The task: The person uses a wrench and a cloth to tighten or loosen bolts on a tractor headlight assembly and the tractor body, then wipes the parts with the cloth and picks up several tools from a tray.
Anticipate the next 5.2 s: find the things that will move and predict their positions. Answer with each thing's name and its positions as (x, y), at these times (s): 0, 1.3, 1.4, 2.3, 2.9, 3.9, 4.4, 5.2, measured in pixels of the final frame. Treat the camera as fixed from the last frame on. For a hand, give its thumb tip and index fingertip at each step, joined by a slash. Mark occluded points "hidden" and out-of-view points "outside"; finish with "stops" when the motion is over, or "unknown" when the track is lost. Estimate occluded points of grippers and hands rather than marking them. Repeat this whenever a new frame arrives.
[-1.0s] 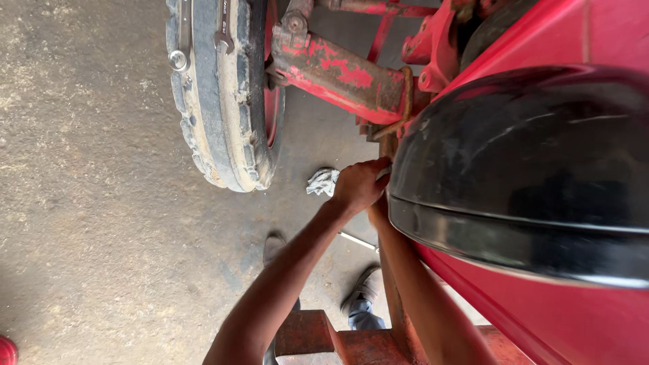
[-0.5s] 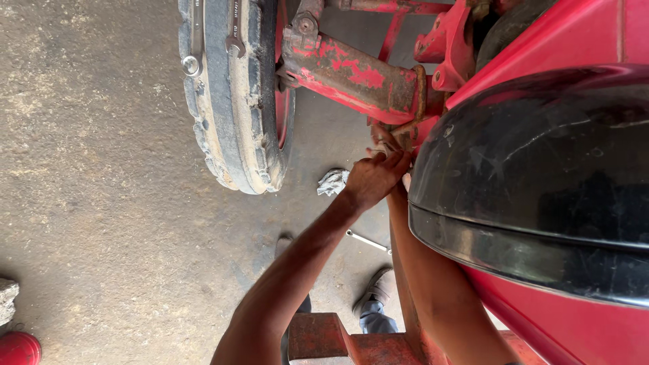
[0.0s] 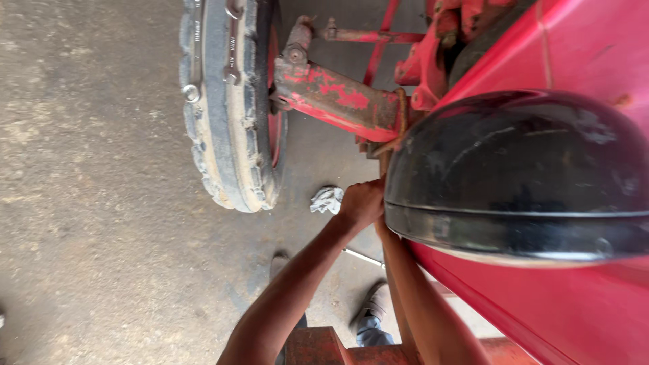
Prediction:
grey-white cloth rag: hidden hidden hidden hidden (385, 234) (368, 217) (389, 209) (397, 198)
silver open-end wrench: hidden hidden hidden hidden hidden (359, 208) (366, 295) (363, 304)
left hand: (384, 194)/(388, 177) (380, 183)/(383, 172) (380, 181)/(385, 171) (381, 194)/(380, 181) (392, 200)/(388, 188) (362, 188)/(369, 188) (386, 162)/(394, 170) (403, 161)/(407, 166)
right hand: (376, 197)/(375, 195) (369, 173)/(376, 163) (372, 167)/(379, 158) (380, 186)/(382, 181) (392, 243)/(387, 236) (356, 231)/(349, 244) (369, 320)/(368, 322) (370, 340)/(373, 342)

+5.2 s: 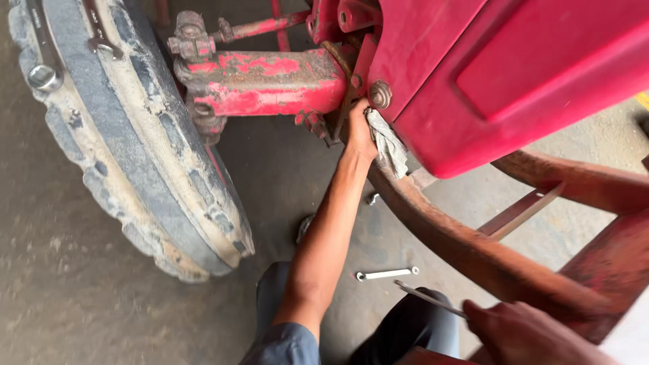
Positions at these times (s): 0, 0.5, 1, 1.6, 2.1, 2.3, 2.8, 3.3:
grey-white cloth rag: (387, 143) (383, 149) (382, 151) (383, 149) (383, 158) (361, 187) (342, 183) (344, 164)
silver open-end wrench: (434, 301) (435, 301) (443, 294) (441, 293) (413, 254) (384, 241) (333, 262) (333, 262)
left hand: (368, 97)/(375, 99) (376, 100)/(390, 97) (376, 102)/(387, 99) (370, 96)/(387, 91) (366, 122)/(378, 116) (346, 151)/(355, 143) (342, 141)/(357, 128) (367, 87)/(362, 97)
right hand: (483, 329)/(488, 330) (457, 330)/(457, 327) (460, 314)/(459, 317) (456, 314)/(460, 318) (430, 263)/(421, 247) (401, 246)/(396, 246) (441, 197)/(432, 183) (446, 199)/(436, 172)

